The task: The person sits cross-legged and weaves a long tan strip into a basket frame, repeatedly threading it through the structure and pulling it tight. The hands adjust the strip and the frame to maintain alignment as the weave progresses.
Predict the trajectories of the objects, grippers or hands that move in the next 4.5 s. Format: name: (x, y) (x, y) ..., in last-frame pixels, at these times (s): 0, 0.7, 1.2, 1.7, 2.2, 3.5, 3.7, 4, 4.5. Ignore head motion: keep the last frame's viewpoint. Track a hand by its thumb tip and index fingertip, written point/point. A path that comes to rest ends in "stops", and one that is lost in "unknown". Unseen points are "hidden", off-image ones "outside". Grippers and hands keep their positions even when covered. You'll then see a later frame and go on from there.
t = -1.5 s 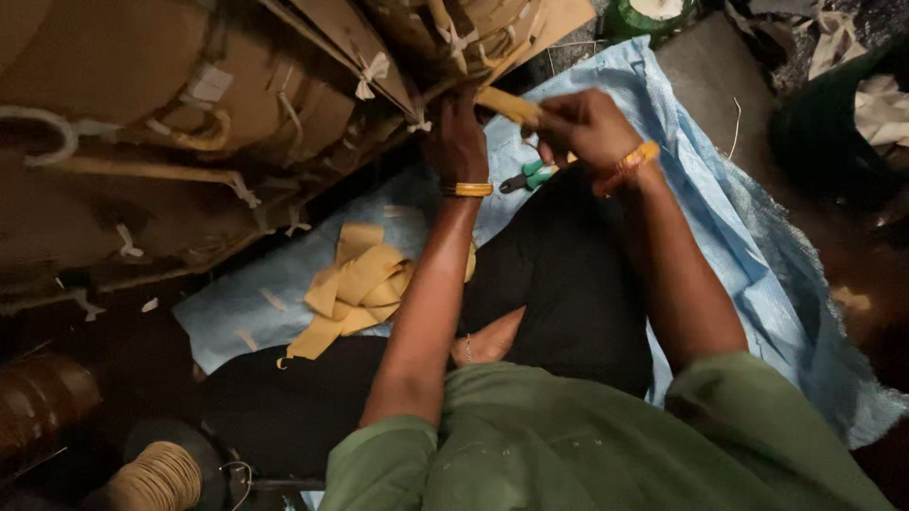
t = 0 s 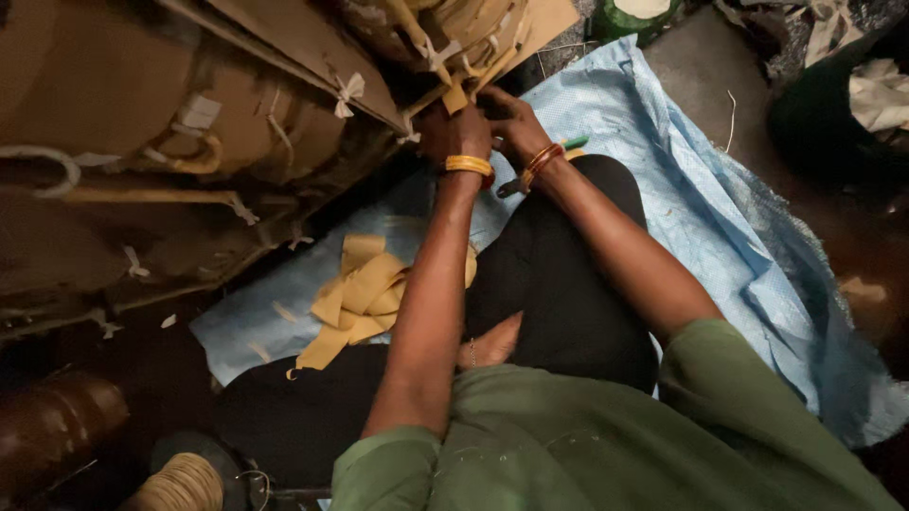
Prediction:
short tan paper strip: (454, 98) (487, 116) (492, 112) (468, 86) (486, 112) (471, 112) (488, 142) (474, 133) (467, 91)
left hand: (472, 87)/(459, 80) (465, 92)/(461, 81) (467, 88)/(453, 63) (469, 116)/(463, 87) (471, 84)/(460, 90) (480, 113)/(477, 120) (491, 130)/(501, 134) (451, 114)/(466, 97) (447, 82)/(450, 69)
right hand: (471, 122)/(459, 80) (464, 120)/(488, 106) (490, 117)/(493, 135) (479, 73)/(481, 74) (502, 108)/(482, 83) (477, 94)/(465, 97) (492, 100)/(468, 90) (468, 94)/(471, 98) (460, 92)/(465, 85)

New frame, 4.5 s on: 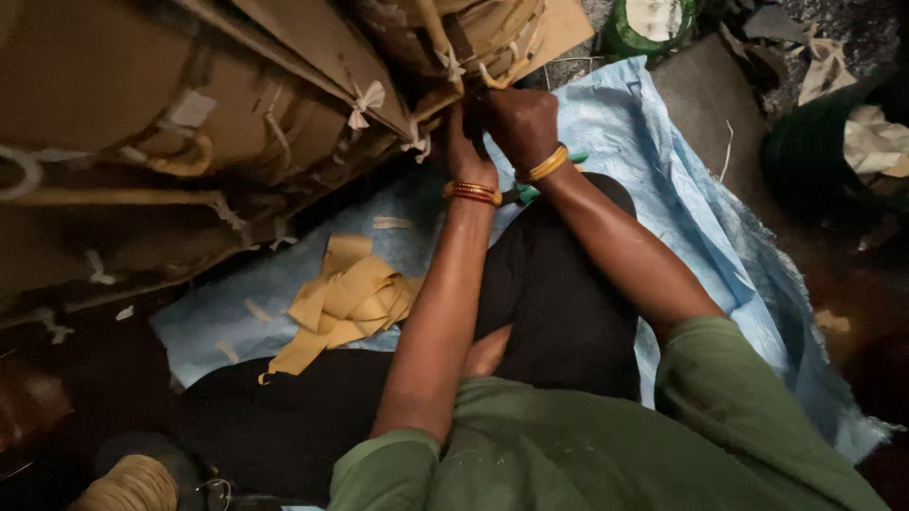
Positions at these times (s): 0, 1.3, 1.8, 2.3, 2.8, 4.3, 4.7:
short tan paper strip: (473, 97) (466, 140) (469, 138) (468, 143) (470, 141) (459, 116) hidden
left hand: (451, 85)/(455, 71) (474, 129)/(477, 140) (474, 151)/(481, 158) (472, 153)/(483, 160) (470, 153)/(478, 162) (446, 128)/(467, 121) (463, 145)/(458, 130)

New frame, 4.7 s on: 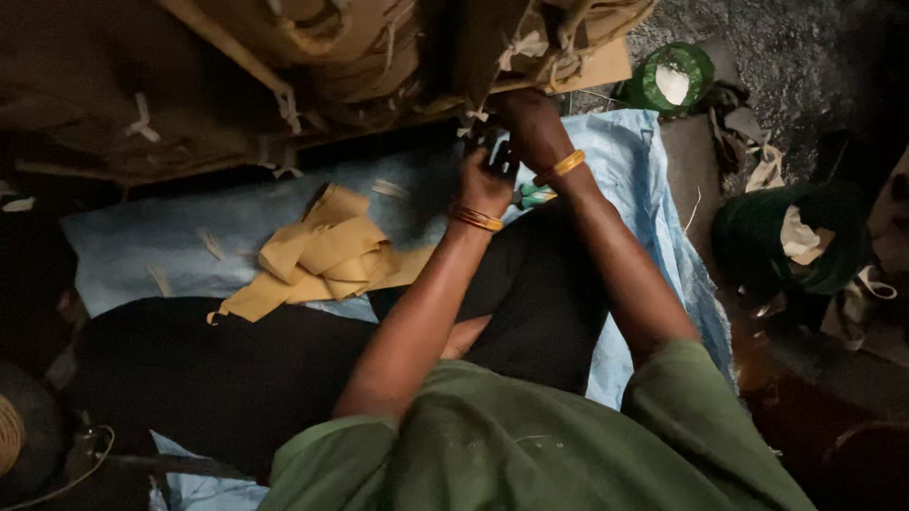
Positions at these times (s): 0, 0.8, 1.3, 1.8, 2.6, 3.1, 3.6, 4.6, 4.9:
long folded tan paper strip: hidden hidden hidden hidden hidden hidden hidden (445, 230) (490, 237)
bundle of tan paper strips: (322, 250) (322, 250) (322, 250) (322, 250) (322, 250) (322, 250) (318, 266) (335, 291) (353, 297)
left hand: (485, 136)/(484, 121) (489, 119)/(488, 122) (482, 119)/(487, 99) (484, 100)/(498, 106) (489, 108)/(493, 99) (486, 138)/(500, 118) (258, 245)/(231, 211) (325, 215)/(327, 204) (379, 225)/(361, 226)
right hand: (498, 127)/(482, 101) (504, 110)/(489, 95) (504, 104)/(496, 96) (502, 99)/(494, 88) (506, 121)/(508, 127) (504, 177)/(506, 147) (306, 237)/(273, 220) (556, 243)/(551, 219) (602, 234)/(602, 224)

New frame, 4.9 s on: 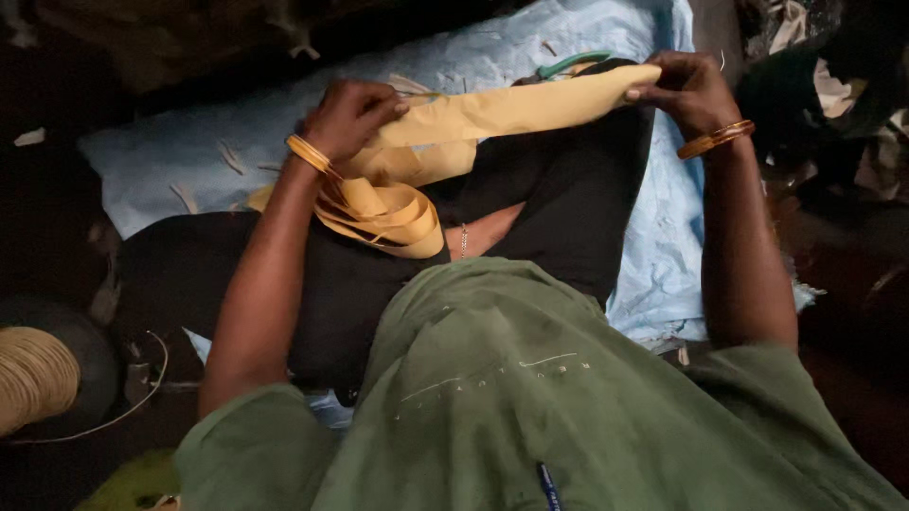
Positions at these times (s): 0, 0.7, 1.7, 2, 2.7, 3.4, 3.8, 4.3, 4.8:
long folded tan paper strip: (518, 108) (578, 125) (582, 134) (582, 138) (523, 108) (427, 196) (315, 282) (341, 304) (295, 218)
bundle of tan paper strips: (384, 192) (372, 174) (344, 163) stops
left hand: (404, 106)/(384, 113) (381, 117)/(338, 72) (496, 116)/(509, 116) (506, 123)/(516, 127) (454, 159)/(462, 140) (373, 232)/(407, 218) (254, 290)/(255, 274) (283, 209)/(279, 172) (233, 132)/(244, 125)
right hand: (633, 91)/(633, 81) (672, 126)/(676, 123) (667, 144)/(660, 138) (666, 146)/(663, 143) outside outside (583, 33)/outside (349, 228)/(278, 201) (301, 128)/(251, 98)

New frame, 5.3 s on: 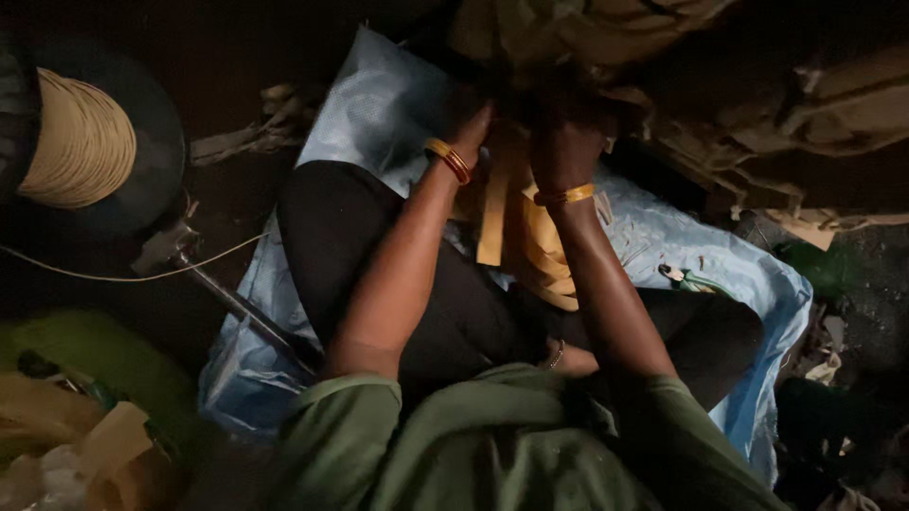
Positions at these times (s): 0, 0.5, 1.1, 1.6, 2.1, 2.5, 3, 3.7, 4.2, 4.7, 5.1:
long folded tan paper strip: (496, 199) (505, 187) (498, 202) (475, 200) (482, 193) (488, 189) (493, 181) (458, 118) (449, 88) (471, 111) (572, 81)
left hand: (500, 84)/(505, 68) (516, 78)/(522, 62) (523, 84)/(521, 69) (518, 101)/(517, 82) (514, 111)/(514, 95) (515, 113)/(507, 94) (525, 94)/(524, 102) (506, 85)/(500, 88) (522, 68)/(523, 59) (512, 72)/(506, 76) (528, 66)/(510, 36)
right hand: (539, 110)/(536, 86) (546, 98)/(555, 86) (538, 107)/(543, 84) (534, 116)/(534, 85) (541, 115)/(533, 89) (543, 93)/(541, 66) (536, 86)/(530, 63) (538, 85)/(546, 58) (532, 98)/(541, 73) (516, 123)/(527, 108) (524, 102)/(531, 93)

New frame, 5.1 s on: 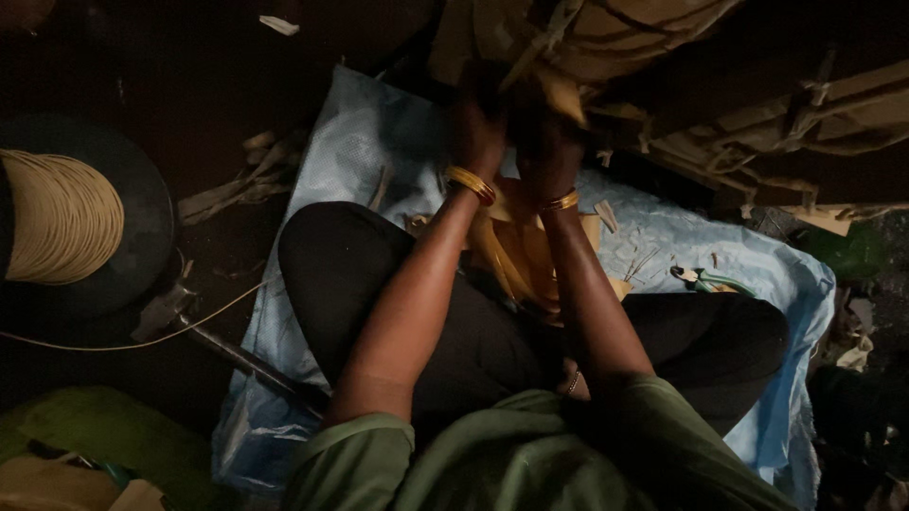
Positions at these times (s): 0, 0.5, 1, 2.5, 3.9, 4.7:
long folded tan paper strip: (560, 97) (564, 97) (530, 94) (502, 153) (551, 104) (496, 167)
left hand: (513, 86)/(491, 57) (518, 89)/(497, 64) (495, 107)/(477, 97) (481, 91)/(483, 73) (478, 91)/(479, 67) (513, 117)/(506, 116)
right hand: (512, 123)/(518, 113) (515, 109)/(521, 98) (513, 119)/(509, 120) (499, 112)/(509, 84) (495, 117)/(494, 76) (515, 103)/(510, 88)

